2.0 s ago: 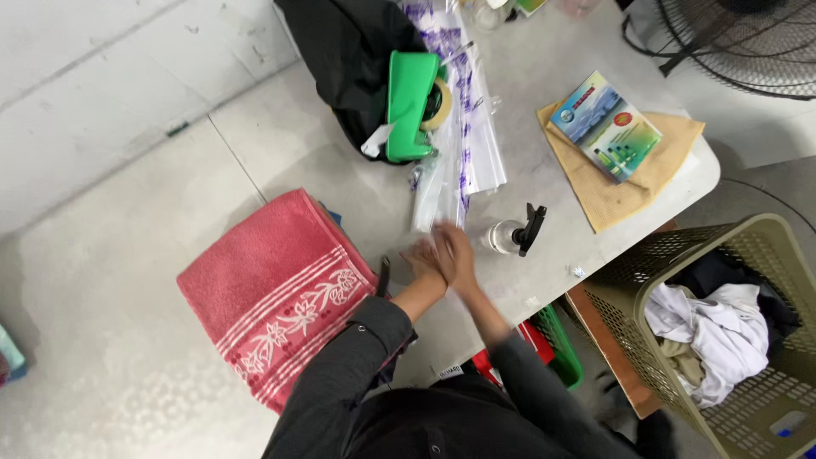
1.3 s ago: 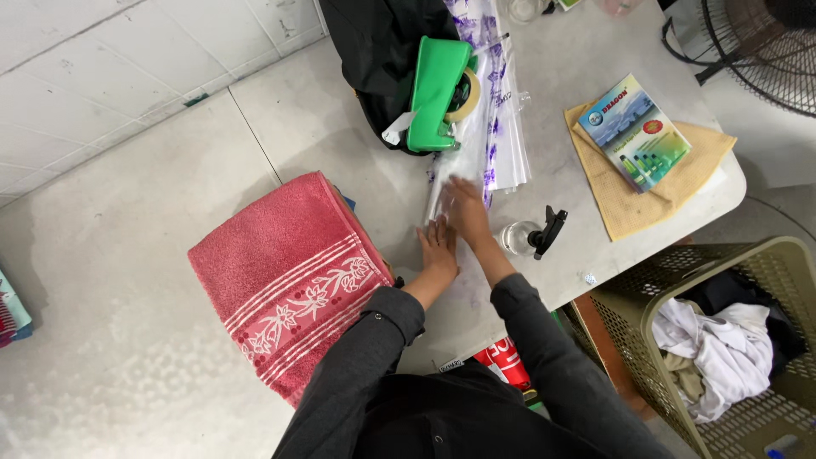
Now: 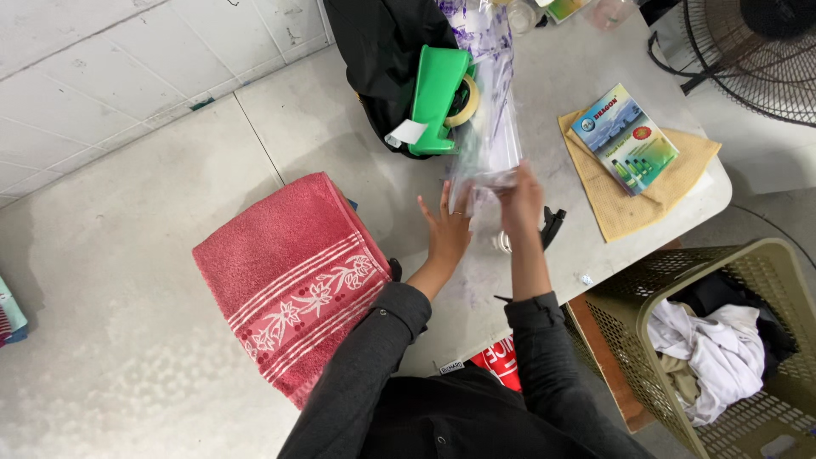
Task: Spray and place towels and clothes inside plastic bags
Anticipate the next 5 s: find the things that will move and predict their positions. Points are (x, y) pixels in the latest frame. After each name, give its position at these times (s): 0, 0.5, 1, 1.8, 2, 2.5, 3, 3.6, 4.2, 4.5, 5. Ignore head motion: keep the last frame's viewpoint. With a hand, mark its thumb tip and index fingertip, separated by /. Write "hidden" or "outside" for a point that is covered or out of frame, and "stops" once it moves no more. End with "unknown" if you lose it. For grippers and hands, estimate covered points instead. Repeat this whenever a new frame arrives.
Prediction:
clear plastic bag: (488, 159) (505, 193) (505, 208) (452, 267) (390, 320) (327, 253) (266, 225) (60, 445) (162, 411) (93, 429) (86, 383)
left hand: (470, 238)/(472, 204) (491, 220)/(490, 219) (498, 213)/(495, 213) (371, 255)/(389, 251) (217, 281)/(245, 256) outside/(299, 434) (271, 334)/(278, 329) (233, 322)/(245, 325) (185, 376)/(206, 392) (248, 428)/(278, 389) (212, 372)/(222, 373)
right hand: (524, 168)/(512, 184) (601, 195)/(579, 200) (576, 233)/(552, 241) (575, 237)/(547, 236) (528, 217)/(503, 213) (429, 178)/(403, 181) (436, 166)/(421, 166) (268, 356)/(265, 361) (310, 322)/(328, 329) (299, 306)/(295, 308) (314, 298)/(309, 301)

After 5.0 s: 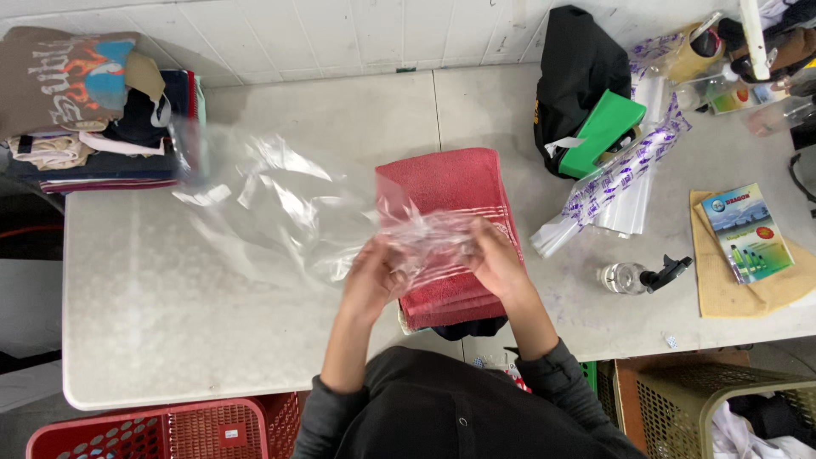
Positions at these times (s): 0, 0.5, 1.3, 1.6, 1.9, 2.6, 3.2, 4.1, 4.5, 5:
clear plastic bag: (312, 210) (367, 244) (409, 131) (410, 152) (387, 177) (330, 80) (385, 123) (423, 109) (408, 124) (418, 137)
left hand: (385, 248)/(392, 253) (349, 233)/(361, 241) (289, 203)/(281, 173) (290, 205)/(288, 189) (337, 188)/(336, 175) (308, 194)/(312, 193) (405, 203)/(396, 191) (377, 145)/(372, 148) (396, 203)/(395, 191) (405, 218)/(400, 209)
right hand: (477, 229)/(469, 231) (479, 223)/(494, 210) (433, 171)/(437, 174) (484, 198)/(468, 189) (417, 197)/(418, 179) (470, 89)/(472, 83) (510, 119)/(514, 120) (480, 150)/(480, 134) (473, 158)/(466, 164) (488, 181)/(483, 188)

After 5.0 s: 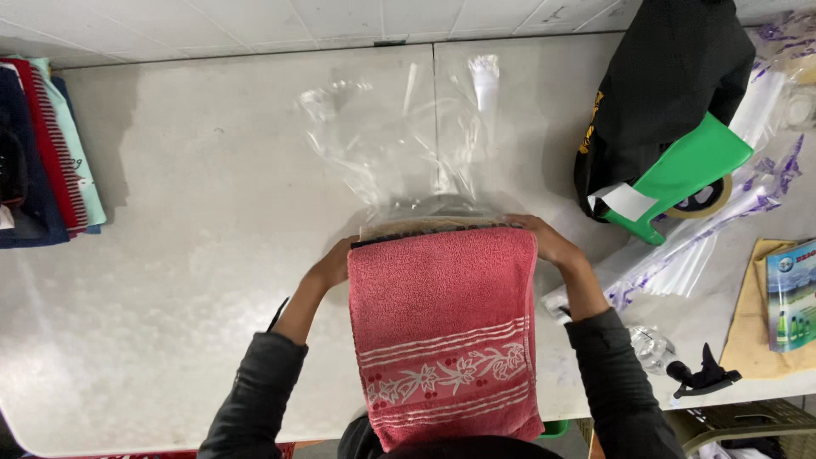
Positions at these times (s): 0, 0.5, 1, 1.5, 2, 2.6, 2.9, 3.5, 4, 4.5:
clear plastic bag: (408, 147) (408, 156) (406, 153) (413, 153) (410, 156) (411, 152) (412, 152) (429, 169) (429, 165) (431, 161)
left hand: (387, 268)/(382, 242) (366, 294)/(372, 289) (353, 268)/(352, 267) (342, 250)/(352, 250) (362, 250)/(347, 256) (357, 269)/(357, 265) (367, 270)/(368, 257) (373, 303)/(367, 289) (363, 286)/(353, 261) (357, 268)/(360, 259)
right hand: (501, 233)/(492, 228) (507, 270)/(504, 268) (507, 233)/(504, 230) (545, 221)/(509, 234) (501, 231)/(512, 236) (505, 236)/(512, 232) (495, 236)/(496, 225) (528, 268)/(527, 278) (531, 254)/(514, 262) (527, 253)/(526, 249)

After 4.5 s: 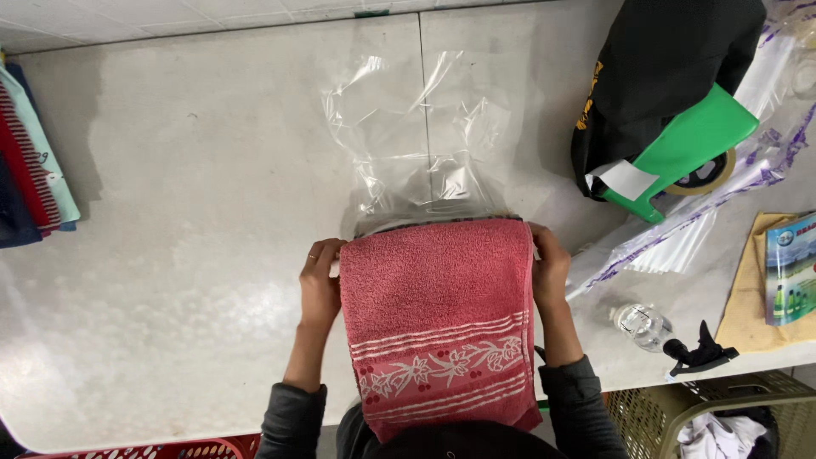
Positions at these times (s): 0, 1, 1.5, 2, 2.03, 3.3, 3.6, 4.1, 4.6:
clear plastic bag: (421, 147) (432, 120) (481, 138) (488, 162) (490, 163) (452, 199) (434, 199) (420, 207) (367, 206)
clear spray bottle with black trigger: (664, 337) (664, 337) (664, 337) (675, 316) (650, 306) (552, 189) (560, 169) (555, 195) (555, 195)
left hand: (347, 261)/(350, 251) (376, 186)/(360, 184) (396, 192)/(449, 158) (402, 175)/(453, 103) (403, 176)/(455, 105) (425, 204)/(449, 147) (401, 214)/(422, 165) (377, 240)/(379, 190) (298, 240)/(282, 203)
right hand: (522, 240)/(521, 236) (521, 168)/(526, 168) (623, 365)/(701, 411) (653, 317)/(659, 285) (628, 311)/(632, 281) (534, 201)/(547, 171) (525, 178)/(587, 143) (532, 220)/(587, 209) (487, 286)/(475, 254)

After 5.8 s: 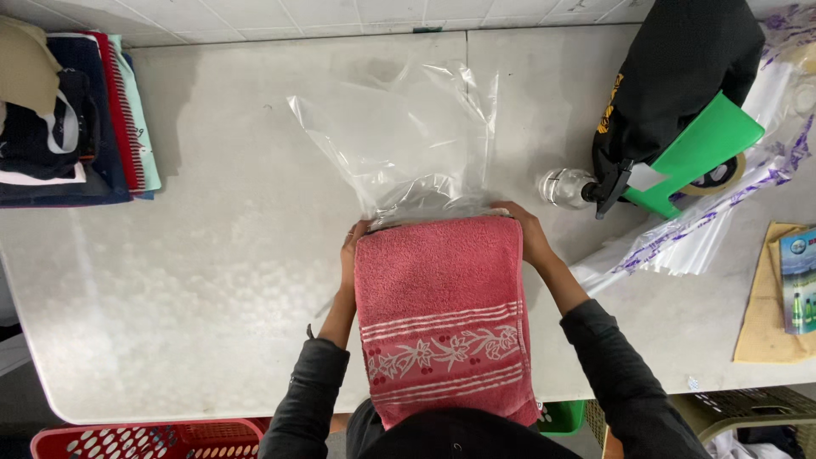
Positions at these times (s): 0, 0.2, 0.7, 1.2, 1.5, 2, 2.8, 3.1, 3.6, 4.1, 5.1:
clear plastic bag: (411, 147) (416, 145) (418, 151) (423, 155) (412, 158) (413, 148) (424, 165) (432, 150) (433, 144) (443, 146) (446, 155)
left hand: (381, 244)/(375, 227) (385, 244)/(383, 221) (386, 248)/(396, 238) (375, 254)/(372, 243) (367, 258)/(364, 254) (361, 229)/(375, 236) (360, 273)/(359, 285) (370, 268)/(366, 269) (378, 260)/(379, 251) (390, 271)/(394, 264) (360, 277)/(366, 269)
right hand: (494, 231)/(490, 214) (494, 252)/(488, 238) (501, 239)/(494, 240) (526, 231)/(512, 238) (522, 229)/(525, 231) (528, 216)/(513, 219) (531, 260)/(530, 266) (524, 237)/(525, 238) (516, 230)/(516, 239) (498, 246)/(495, 242) (507, 257)/(502, 258)

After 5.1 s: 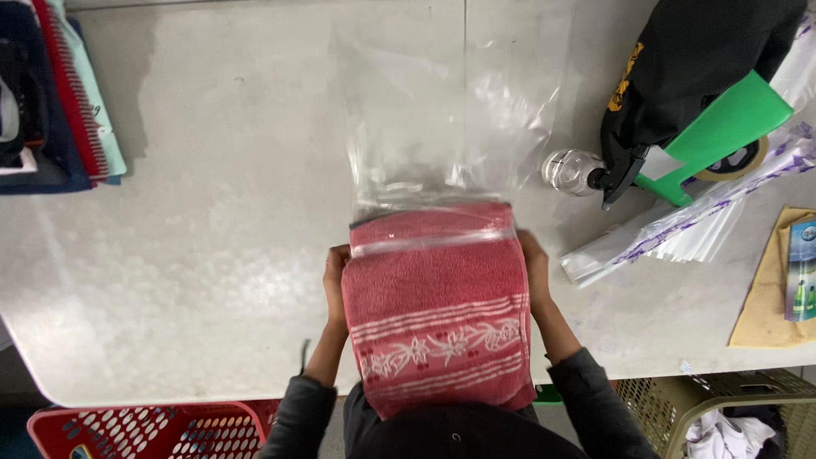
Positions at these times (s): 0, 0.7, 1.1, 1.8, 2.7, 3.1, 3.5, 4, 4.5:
clear plastic bag: (440, 134) (436, 148) (442, 162) (438, 160) (452, 160) (449, 158) (438, 183) (425, 181) (417, 194)
folded laundry stack topped with a red towel: (439, 306) (440, 317) (442, 311) (437, 308) (447, 302) (447, 303) (442, 319) (440, 313) (437, 333)
left hand: (348, 266)/(354, 257) (361, 300)/(353, 298) (379, 310)/(363, 317) (363, 285)/(363, 282) (372, 291)/(367, 278) (369, 291)/(361, 274) (370, 325)/(358, 302) (363, 339)/(364, 342) (385, 314)/(364, 291)
right hand: (503, 246)/(498, 247) (529, 279)/(514, 268) (505, 287)/(510, 281) (495, 266)/(508, 260) (501, 278)/(499, 263) (494, 269)/(495, 263) (511, 301)/(499, 287) (511, 306)/(516, 308) (458, 294)/(493, 250)

